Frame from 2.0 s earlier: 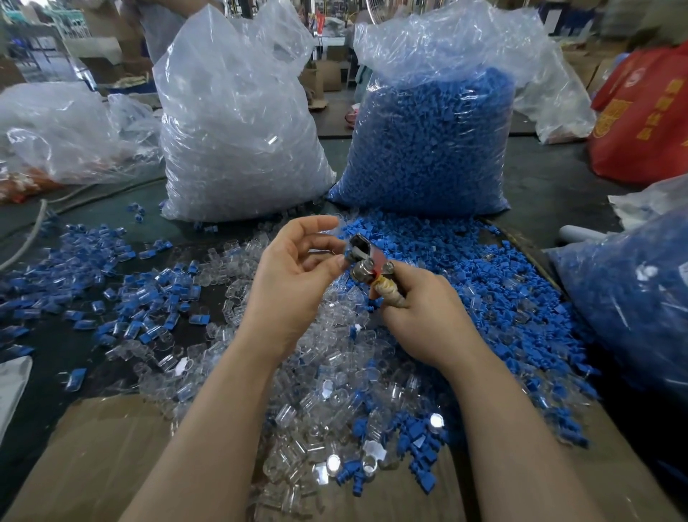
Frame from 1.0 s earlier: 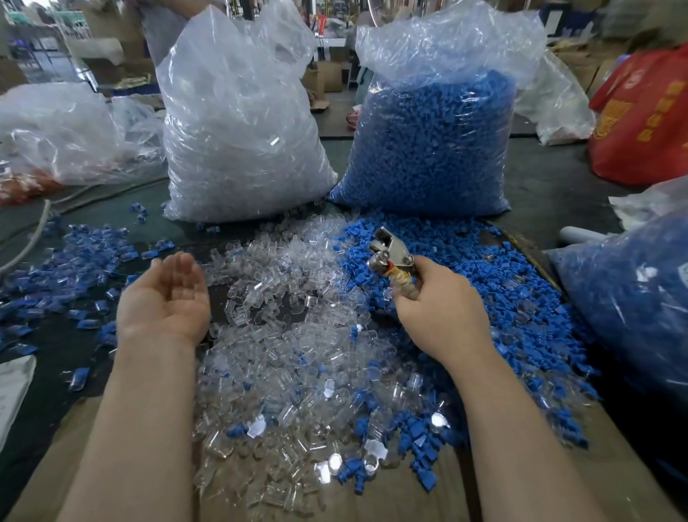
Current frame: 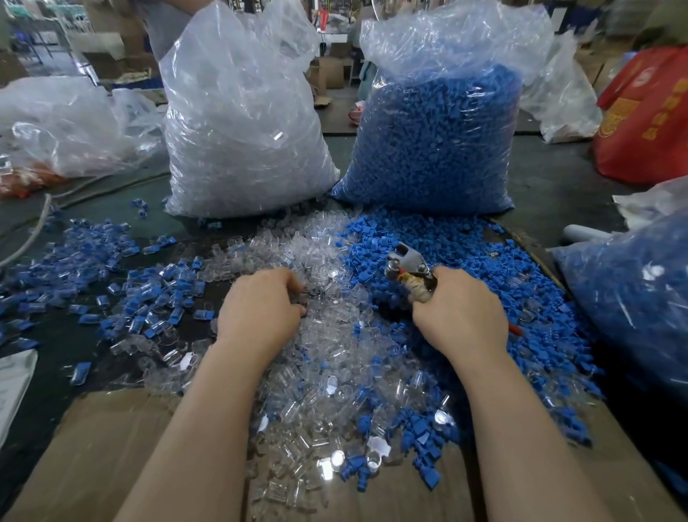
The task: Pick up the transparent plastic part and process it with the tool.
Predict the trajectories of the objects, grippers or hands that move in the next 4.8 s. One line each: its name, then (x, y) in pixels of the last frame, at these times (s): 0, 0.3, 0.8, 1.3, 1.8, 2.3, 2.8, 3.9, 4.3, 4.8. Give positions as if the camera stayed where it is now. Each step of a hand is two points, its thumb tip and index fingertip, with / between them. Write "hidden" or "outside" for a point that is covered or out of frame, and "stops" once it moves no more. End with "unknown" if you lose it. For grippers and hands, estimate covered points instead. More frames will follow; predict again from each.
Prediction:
metal pliers with taped handle: (414, 277) (399, 282) (409, 278) (386, 292) (391, 288) (378, 296) (384, 284) (393, 249) (385, 254) (391, 250)
small clear plastic part: hidden hidden hidden (310, 284) (315, 275) (322, 267) (328, 270) (346, 272) (357, 275) (359, 267)
left hand: (303, 302)/(299, 283) (300, 301)/(306, 285) (291, 297)/(302, 292) (313, 294)/(318, 275) (316, 292)/(319, 266) (326, 277)/(320, 264) (332, 275)/(327, 267) (349, 281)/(355, 266) (358, 282)/(367, 269) (363, 274)/(368, 256)
right hand: (417, 290)/(430, 295) (407, 295)/(418, 307) (419, 288)/(427, 297) (399, 302)/(405, 305) (405, 301)/(411, 304) (382, 306)/(392, 305) (378, 289)/(405, 300) (366, 271)/(368, 259) (364, 277)/(371, 267) (366, 274)/(372, 261)

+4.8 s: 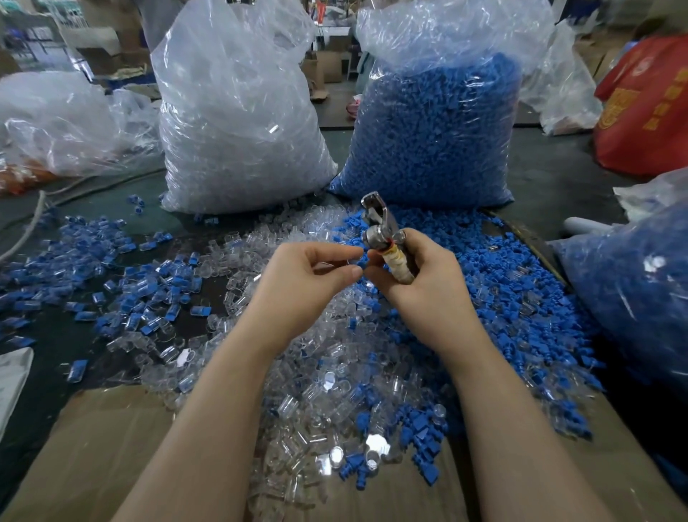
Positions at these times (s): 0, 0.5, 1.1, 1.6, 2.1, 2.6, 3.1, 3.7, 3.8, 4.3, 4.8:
metal pliers with taped handle: (389, 243) (399, 245) (379, 269) (383, 272) (388, 262) (395, 257) (393, 261) (381, 270) (378, 267) (386, 242) (366, 268)
small clear plastic part: (357, 262) (343, 243) (346, 241) (349, 247) (345, 240) (318, 232) hidden hidden hidden hidden hidden
small blue plastic insert: (363, 259) (348, 247) (350, 248) (352, 252) (348, 242) (320, 229) hidden hidden hidden hidden hidden
left hand: (361, 268)/(366, 250) (351, 258)/(345, 235) (346, 257)/(342, 229) (347, 259)/(345, 226) (343, 254)/(345, 229) (321, 237)/(324, 234) (167, 257)/(184, 252) (384, 285)/(376, 285) (377, 289)/(371, 283) (328, 256)/(319, 250) (305, 290)/(309, 279)
right hand: (364, 269)/(369, 255) (381, 261)/(384, 261) (372, 285)/(379, 279) (389, 292)/(378, 280) (390, 283)/(385, 275) (395, 278)/(395, 276) (394, 281)/(395, 277) (387, 290)/(391, 279) (387, 296)/(385, 270) (410, 277)/(412, 266) (395, 290)/(402, 288)

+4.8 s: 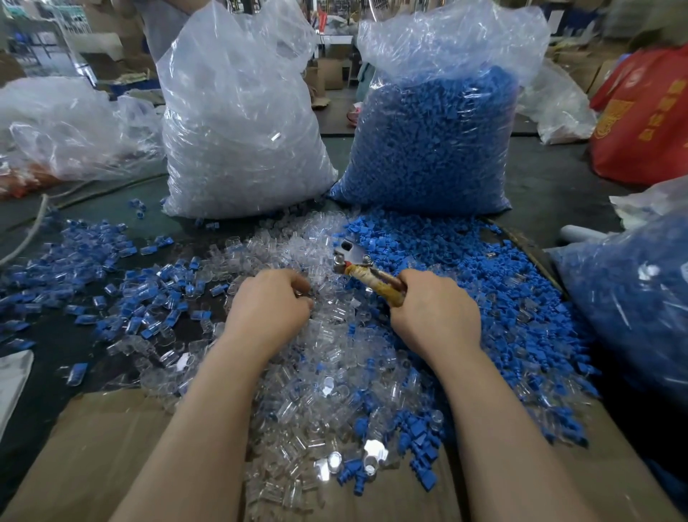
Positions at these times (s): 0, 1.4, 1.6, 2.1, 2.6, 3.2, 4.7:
metal pliers with taped handle: (365, 273) (390, 236) (393, 228) (401, 214) (404, 210) (389, 216) (381, 238)
small clear plastic part: hidden hidden (329, 291) (348, 260) (354, 254) (358, 252) (333, 230)
small blue plastic insert: hidden hidden hidden hidden hidden (366, 254) (339, 237)
left hand: (304, 295)/(309, 284) (331, 303)/(336, 306) (330, 280)/(331, 286) (344, 248)/(352, 252) (353, 266)/(356, 249) (358, 264)/(359, 247) (337, 244)/(329, 224)
right hand: (394, 295)/(401, 293) (388, 267)/(390, 269) (387, 265)/(388, 267) (372, 257)/(378, 260) (371, 251)/(376, 253) (367, 254)/(372, 257) (374, 290)/(373, 277)

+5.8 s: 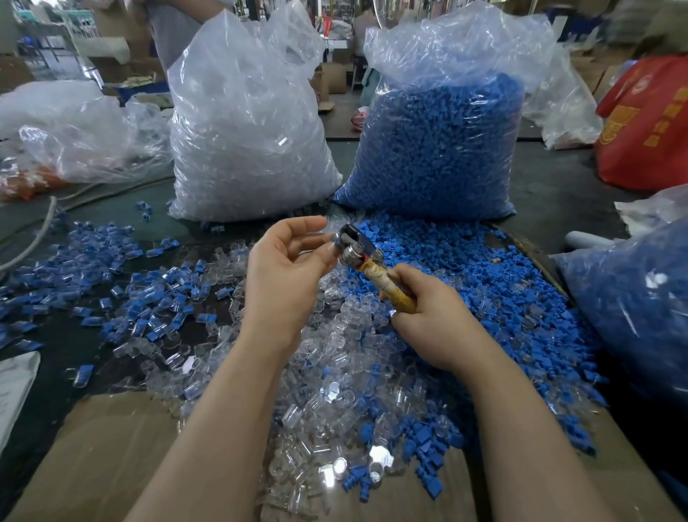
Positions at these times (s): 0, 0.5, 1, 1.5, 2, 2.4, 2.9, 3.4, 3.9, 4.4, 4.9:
metal pliers with taped handle: (372, 269) (383, 260) (412, 244) (374, 283) (377, 274) (391, 242) (400, 225) (394, 227) (391, 229) (391, 234) (377, 263)
small clear plastic part: (332, 237) (288, 239) hidden hidden hidden hidden hidden hidden hidden hidden hidden
small blue plastic insert: (337, 241) (292, 240) hidden hidden hidden hidden hidden hidden hidden hidden hidden
small clear plastic part: hidden hidden hidden hidden hidden (320, 287) (354, 263) (364, 263) (361, 261) (354, 253) (331, 233)
small blue plastic insert: hidden hidden hidden hidden hidden hidden hidden (370, 265) (365, 263) (357, 254) (334, 240)
left hand: (333, 247)/(329, 225) (289, 247)/(296, 243) (154, 279)/(177, 263) (263, 246)/(272, 246) (310, 301)/(315, 289) (317, 279)/(320, 279) (347, 268)/(359, 261) (358, 266)/(367, 253) (364, 271)/(364, 250) (359, 266)/(361, 241) (336, 245)/(324, 216)
right hand: (397, 315)/(386, 299) (397, 294)/(399, 279) (414, 273)/(421, 288) (394, 304)/(405, 308) (390, 299)/(405, 308) (389, 278)/(398, 288) (374, 265)/(382, 267) (371, 265)/(380, 277) (370, 267)/(374, 272) (375, 271)/(375, 276) (374, 308)/(381, 296)

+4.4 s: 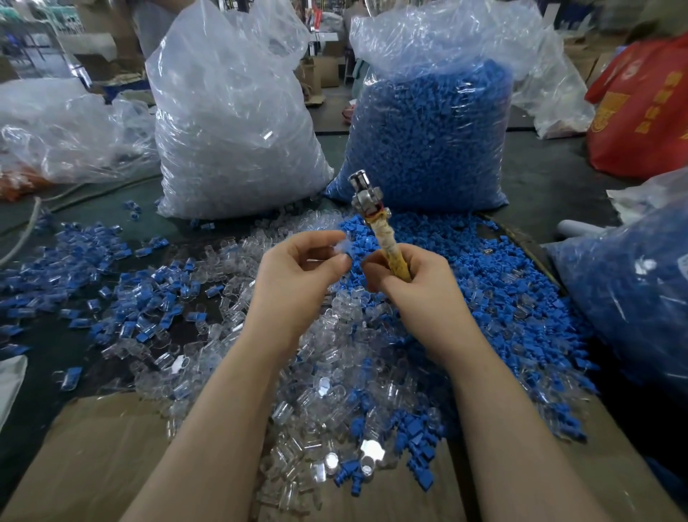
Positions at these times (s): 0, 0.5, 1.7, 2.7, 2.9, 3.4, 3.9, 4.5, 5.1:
metal pliers with taped handle: (380, 226) (366, 256) (358, 268) (391, 243) (390, 252) (376, 276) (394, 255) (410, 218) (399, 215)
small clear plastic part: (342, 246) (318, 227) (320, 240) (141, 274) hidden hidden hidden hidden hidden
small blue plastic insert: (345, 248) (321, 234) (323, 244) (144, 275) hidden hidden hidden hidden hidden
left hand: (347, 260)/(349, 234) (323, 239)/(310, 209) (320, 248)/(312, 216) (136, 271)/(155, 259) (129, 267)/(161, 255) (281, 270)/(283, 271) (294, 299)/(296, 298) (332, 265)/(330, 247) (342, 267)/(345, 251)
right hand: (364, 264)/(364, 269) (364, 301)/(371, 290) (383, 312)/(373, 296) (405, 268)/(404, 267) (402, 278)/(408, 287) (389, 295)/(408, 296) (404, 278)/(414, 281) (385, 251)/(376, 250) (357, 255)/(369, 256)

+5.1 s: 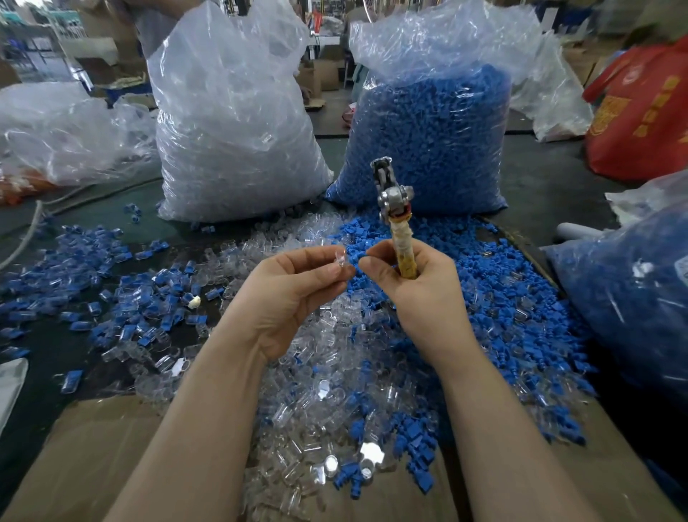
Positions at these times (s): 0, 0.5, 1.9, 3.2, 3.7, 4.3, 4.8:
metal pliers with taped handle: (399, 220) (388, 224) (373, 248) (365, 271) (391, 255) (380, 268) (385, 282)
small clear plastic part: (342, 259) (346, 253) (333, 242) (325, 239) (209, 245) hidden hidden
small blue plastic insert: (359, 262) (354, 257) (336, 244) (329, 244) (214, 248) hidden hidden
left hand: (342, 271)/(346, 255) (346, 268)/(346, 248) (335, 251)/(332, 237) (330, 252)/(325, 224) (207, 239)/(218, 244) (197, 244)/(209, 241) (278, 301)/(290, 293)
right hand: (357, 259)/(369, 261) (356, 257)/(361, 261) (361, 286)/(366, 282) (385, 309)/(376, 298) (391, 268)/(399, 267) (399, 290)/(406, 290) (414, 310)/(417, 306)

